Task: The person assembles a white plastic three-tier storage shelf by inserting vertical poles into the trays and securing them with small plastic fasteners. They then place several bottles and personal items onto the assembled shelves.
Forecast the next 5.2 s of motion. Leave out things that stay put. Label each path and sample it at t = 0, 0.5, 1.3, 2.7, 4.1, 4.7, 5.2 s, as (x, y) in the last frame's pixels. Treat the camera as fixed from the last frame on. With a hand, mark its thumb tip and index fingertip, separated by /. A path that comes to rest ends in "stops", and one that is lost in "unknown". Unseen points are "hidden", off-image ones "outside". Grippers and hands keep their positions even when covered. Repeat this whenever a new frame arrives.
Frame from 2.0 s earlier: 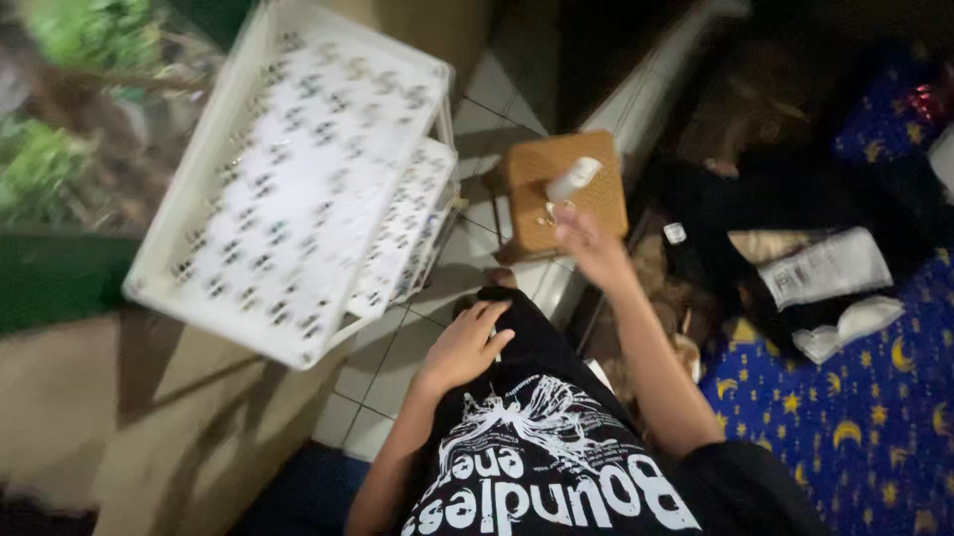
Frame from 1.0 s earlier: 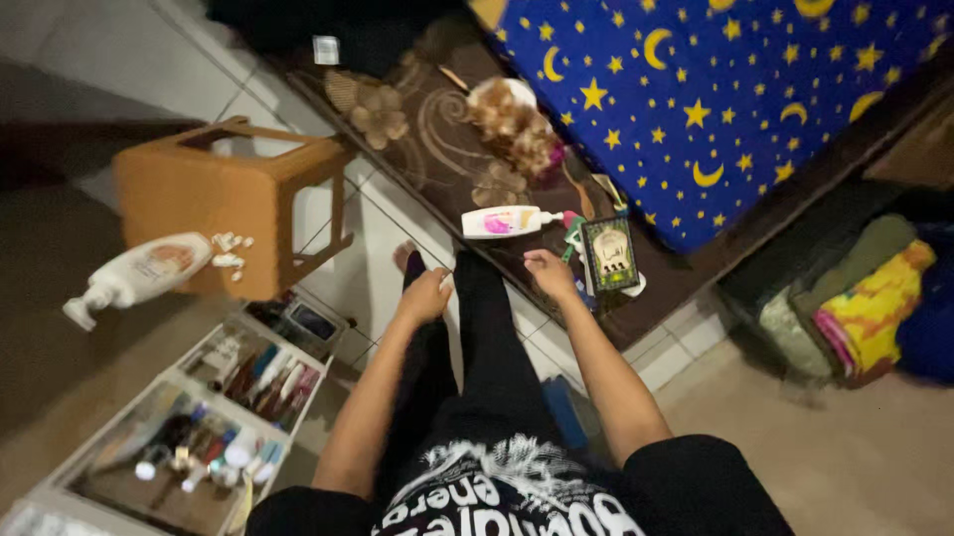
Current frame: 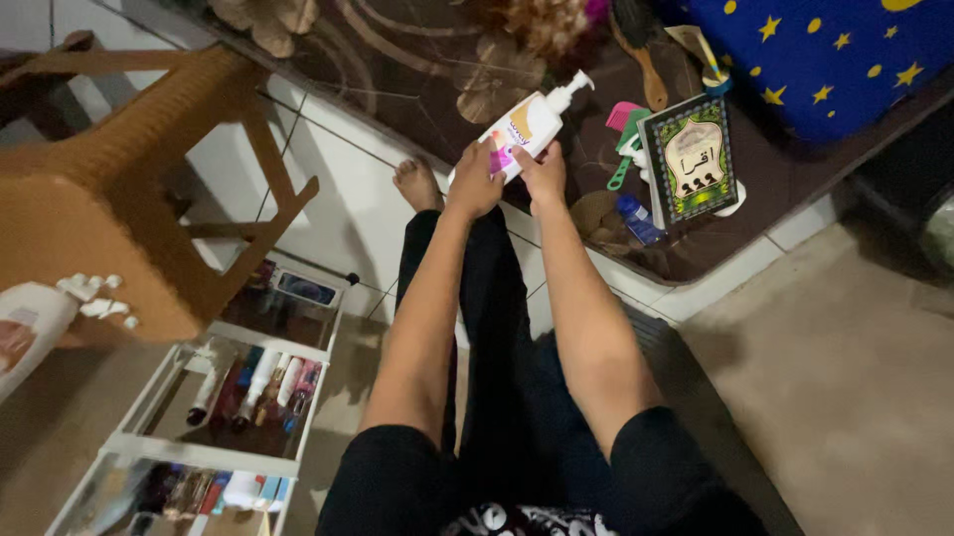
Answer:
white pump bottle with pink and orange label: (517, 132) (446, 247) (188, 433) outside outside outside outside
white pump bottle with brown label: (25, 335) (25, 335) (25, 335) outside outside outside outside
left hand: (505, 173)/(489, 132) (440, 315)/(419, 264) (167, 511)/(155, 505) outside outside outside outside
right hand: (516, 150)/(533, 137) (447, 313)/(441, 267) (93, 428)/outside outside outside outside outside

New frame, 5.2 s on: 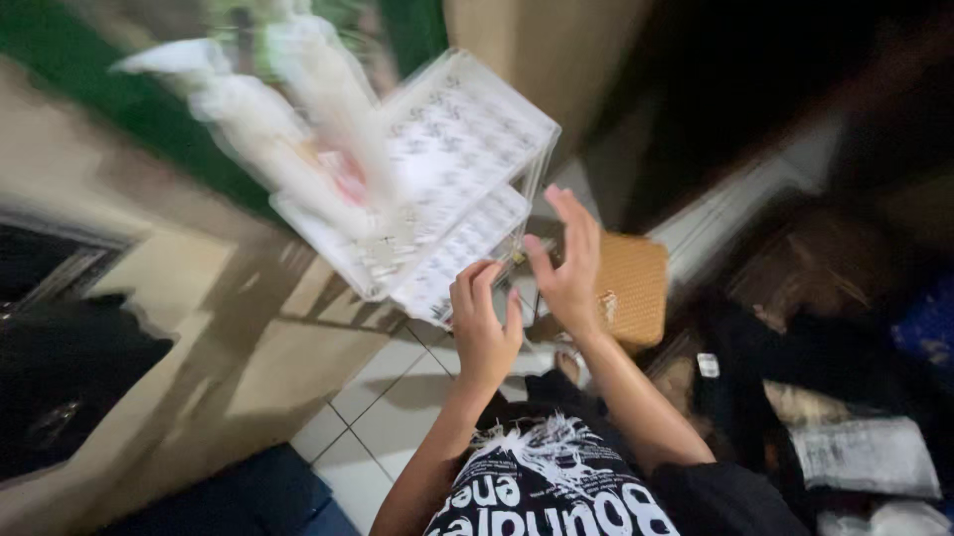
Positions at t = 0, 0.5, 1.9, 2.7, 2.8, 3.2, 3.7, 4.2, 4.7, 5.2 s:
brown feather duster: (699, 501) (699, 501) (715, 520) (732, 484) (733, 483) (708, 476) (722, 428) (717, 372) (718, 383) (718, 383)
small white plastic hooks: (608, 307) (608, 307) (608, 307) (608, 307) (608, 307) (608, 307) (608, 307) (617, 325) (625, 344) (634, 365)
left hand: (513, 294)/(498, 267) (606, 395)/(615, 360) (734, 471)/(730, 464) (748, 453)/(739, 452) (749, 452)/(742, 452) (733, 436)/(728, 434) (641, 376)/(637, 368) (648, 365)/(647, 355) (653, 365)/(654, 355) (648, 363)/(638, 356)
right hand: (531, 242)/(553, 202) (629, 399)/(635, 392) (716, 499)/(721, 499) (680, 529)/(682, 527) outside/(701, 535) (745, 459)/(768, 445) (705, 380)/(715, 362) (685, 342)/(702, 325) (676, 369)/(672, 365) (674, 370)/(670, 365)

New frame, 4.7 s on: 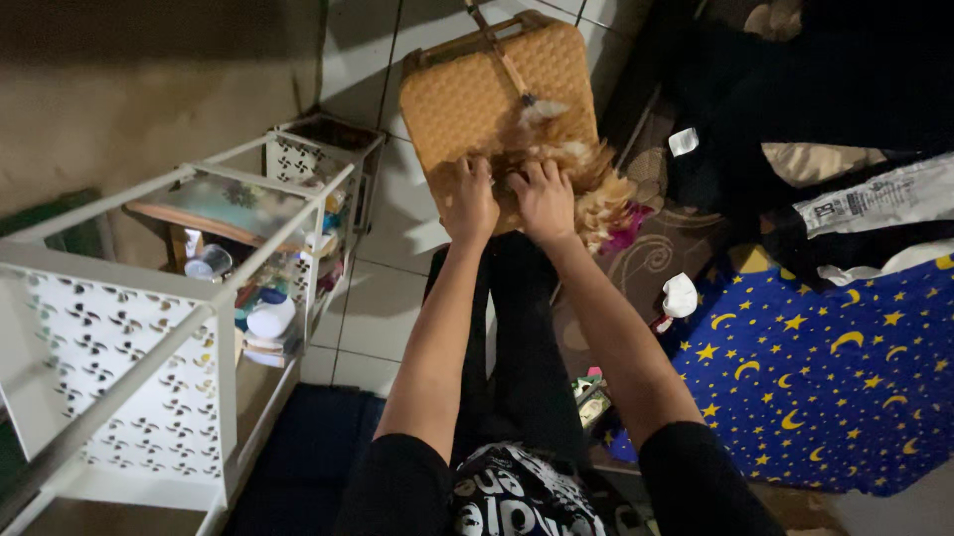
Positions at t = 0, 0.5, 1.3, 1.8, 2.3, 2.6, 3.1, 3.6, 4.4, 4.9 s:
small white plastic hooks: (474, 187) (464, 189) (427, 390) outside outside outside outside hidden hidden outside
left hand: (484, 192)/(482, 173) (478, 189)/(461, 180) (426, 353)/(424, 343) outside outside outside outside outside outside outside
right hand: (519, 191)/(513, 185) (519, 191)/(513, 181) (450, 354)/(452, 352) outside outside outside outside outside outside outside

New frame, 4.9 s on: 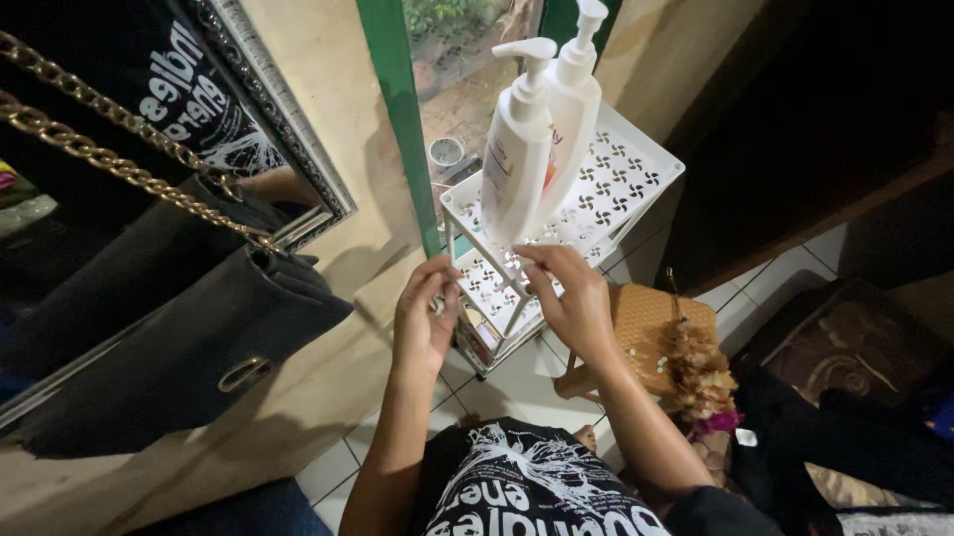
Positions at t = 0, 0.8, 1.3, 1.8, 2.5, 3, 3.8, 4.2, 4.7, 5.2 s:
small white plastic hooks: (438, 302) (447, 315) (449, 302) (472, 282) hidden hidden hidden hidden hidden hidden
left hand: (442, 275)/(449, 256) (433, 281)/(461, 259) (430, 282)/(457, 263) (470, 279)/(467, 262) (456, 239)/(451, 226) (452, 235)/(448, 229) (448, 234)/(445, 232) (449, 236)/(446, 233) (443, 244)/(443, 240) (445, 245)/(443, 243)
right hand: (529, 271)/(522, 253) (460, 316)/(447, 296) (463, 300)/(456, 281) (479, 269)/(489, 259) (492, 279)/(483, 263) (487, 278)/(479, 261) (485, 280)/(474, 261) stops

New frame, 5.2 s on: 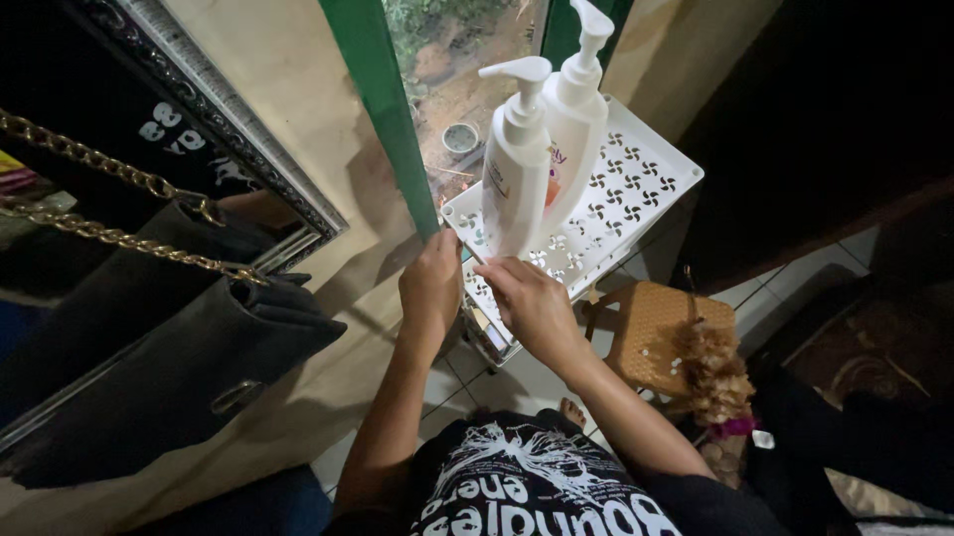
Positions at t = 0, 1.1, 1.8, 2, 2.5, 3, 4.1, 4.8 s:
small white plastic hooks: hidden (585, 276) (667, 154) (648, 147) (656, 149) (644, 154) (619, 170) (620, 184)
left hand: (456, 246)/(454, 244) (639, 252)/(663, 209) (760, 182)/(758, 160) (726, 197)/(721, 186) (736, 189)/(731, 175) (734, 166)/(727, 148) (683, 215)/(697, 174) (678, 217)/(690, 183)
right hand: (495, 287)/(481, 269) (644, 285)/(659, 258) (769, 150)/(752, 129) (737, 141)/(715, 123) (737, 120)/(720, 98) (757, 149)/(762, 97) (699, 169)/(694, 152) (705, 172)/(700, 161)

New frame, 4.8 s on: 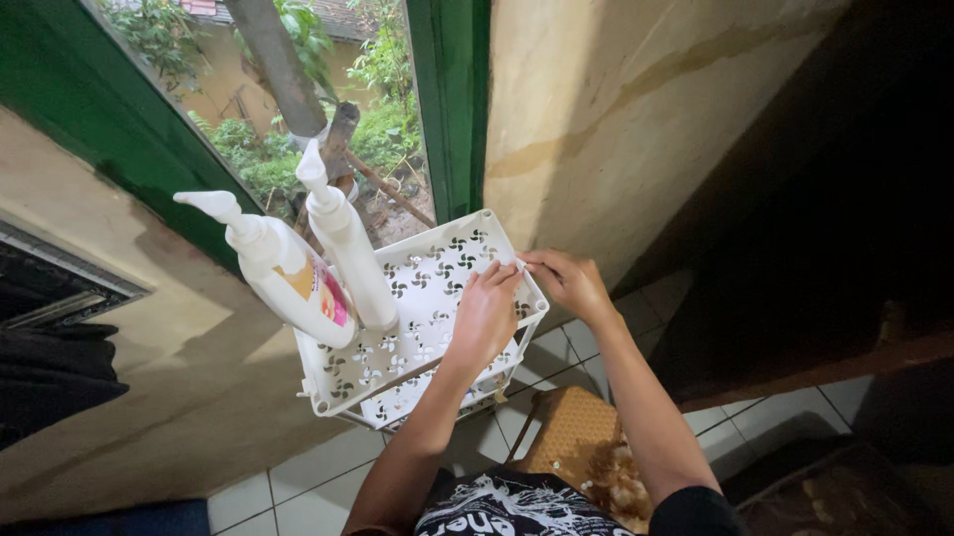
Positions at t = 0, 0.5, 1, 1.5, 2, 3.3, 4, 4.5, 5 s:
small white plastic hooks: (520, 265) (523, 266) (538, 244) (538, 244) (538, 244) (538, 244) (538, 244) (538, 244) hidden
small white plastic caps: (589, 454) (589, 454) (589, 454) (589, 454) (589, 454) (605, 460) (563, 432) (524, 380) (403, 360)
left hand: (505, 306)/(520, 274) (510, 305)/(521, 282) (554, 343)/(567, 332) (541, 441)/(545, 429) (573, 448)/(576, 441) (586, 442)/(588, 438) (562, 424)/(572, 431) (492, 388)/(502, 408) (368, 381)/(362, 362)
right hand: (529, 264)/(524, 254) (540, 275)/(527, 259) (573, 352)/(577, 332) (563, 460)/(569, 449) (614, 453)/(622, 447) (605, 456)/(613, 466) (570, 407)/(580, 406) (519, 385)/(528, 375) (414, 375)/(395, 358)

